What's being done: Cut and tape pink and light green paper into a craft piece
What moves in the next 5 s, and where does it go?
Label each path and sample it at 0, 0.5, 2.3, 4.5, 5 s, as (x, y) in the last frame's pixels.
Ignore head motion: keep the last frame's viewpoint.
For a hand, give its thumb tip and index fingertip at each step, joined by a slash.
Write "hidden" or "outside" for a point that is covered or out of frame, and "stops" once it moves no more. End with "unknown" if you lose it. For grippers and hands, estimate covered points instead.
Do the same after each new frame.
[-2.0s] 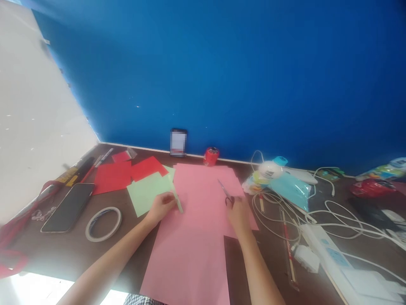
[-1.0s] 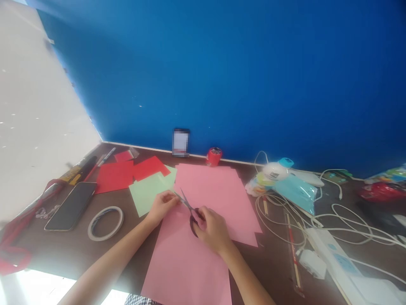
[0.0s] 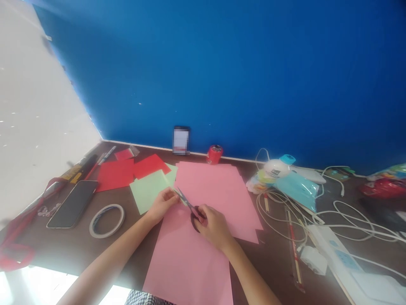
dark-handled scissors: (193, 209) (192, 209) hidden (190, 218) (189, 218)
light green paper strip: (173, 189) (173, 189) (182, 197) stops
left hand: (179, 195)/(180, 196) (180, 196)/(179, 195) (182, 198)/(181, 204) stops

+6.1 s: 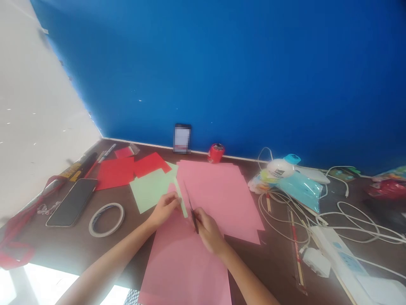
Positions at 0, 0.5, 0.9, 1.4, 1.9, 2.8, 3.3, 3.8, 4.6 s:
light green paper strip: (181, 197) (176, 190) (176, 188) (174, 185) stops
left hand: (181, 197)/(179, 206) (178, 193)/(176, 198) (178, 194)/(176, 195) (179, 195)/(178, 193) (176, 192)/(174, 191) stops

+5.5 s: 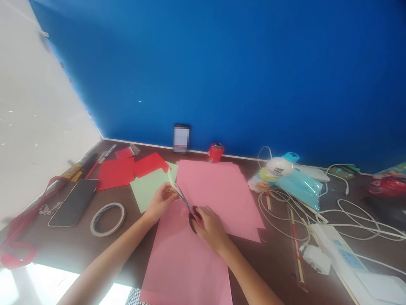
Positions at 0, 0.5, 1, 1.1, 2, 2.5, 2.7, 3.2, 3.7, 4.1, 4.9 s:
dark-handled scissors: (191, 209) (191, 209) (191, 210) (191, 210) (191, 209) (192, 208) (194, 206) (230, 195) (219, 195) (216, 192) (219, 196)
light green paper strip: (173, 185) (173, 184) (173, 184) (173, 184) (174, 184) (173, 184) (174, 185) (174, 182) (174, 188) (186, 193) (164, 187)
left hand: (178, 193)/(177, 190) (178, 192)/(177, 190) (178, 192)/(177, 189) (178, 192)/(177, 188) (178, 192)/(177, 189) (178, 192)/(176, 189) (178, 193)/(176, 190) (174, 190)/(177, 190) (166, 195)/(179, 191) (170, 192)/(173, 183) (160, 178)/(161, 178)
right hand: (193, 215)/(195, 221) (193, 216)/(195, 222) (193, 215)/(193, 221) (193, 215)/(193, 221) (194, 215)/(193, 219) (196, 214)/(195, 218) (199, 213)/(197, 216) (234, 191)/(221, 197) (213, 197)/(214, 196) (216, 199)/(217, 191) (218, 202)/(221, 200)

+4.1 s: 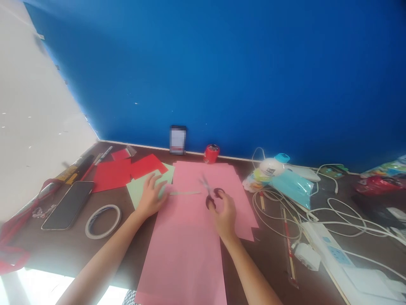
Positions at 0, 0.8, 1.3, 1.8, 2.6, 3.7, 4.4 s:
dark-handled scissors: (211, 192) (214, 196) (214, 200) (203, 200) (232, 198) stops
light green paper strip: (182, 193) (160, 188) (170, 190) (170, 185) hidden (180, 190) (184, 184)
left hand: (165, 193)/(169, 183) (155, 179)/(156, 179) (169, 192)/(172, 193) (167, 190)/(169, 188) (165, 186)/(167, 189) (179, 209)/(177, 187) (183, 204)/(184, 188)
right hand: (211, 199)/(212, 191) (213, 202)/(216, 200) (214, 204)/(217, 210) (207, 208)/(213, 210) (218, 201)/(217, 199) (190, 192)/(186, 190) (188, 188)/(184, 185)

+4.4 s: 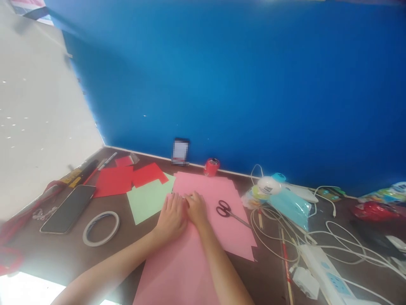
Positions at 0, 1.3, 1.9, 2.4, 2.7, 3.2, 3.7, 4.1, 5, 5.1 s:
right hand: (187, 200)/(183, 197) (195, 202)/(187, 203) (196, 197)/(197, 191) (198, 197)/(197, 193) (199, 197)/(198, 193) (199, 197)/(198, 194) (200, 196)/(198, 194) (200, 196)/(197, 194) (226, 195)/(221, 195) (219, 193)/(217, 193)

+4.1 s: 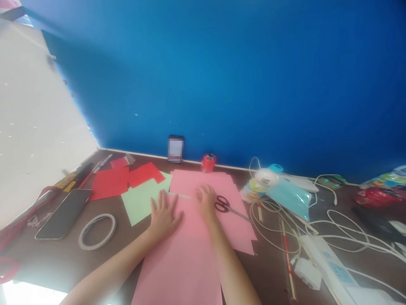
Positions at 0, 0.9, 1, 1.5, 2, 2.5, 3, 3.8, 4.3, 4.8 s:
right hand: (197, 193)/(195, 191) (224, 189)/(219, 190) (216, 188)/(215, 189) (199, 195)/(203, 187) (201, 196)/(200, 190) (197, 196)/(200, 191) stops

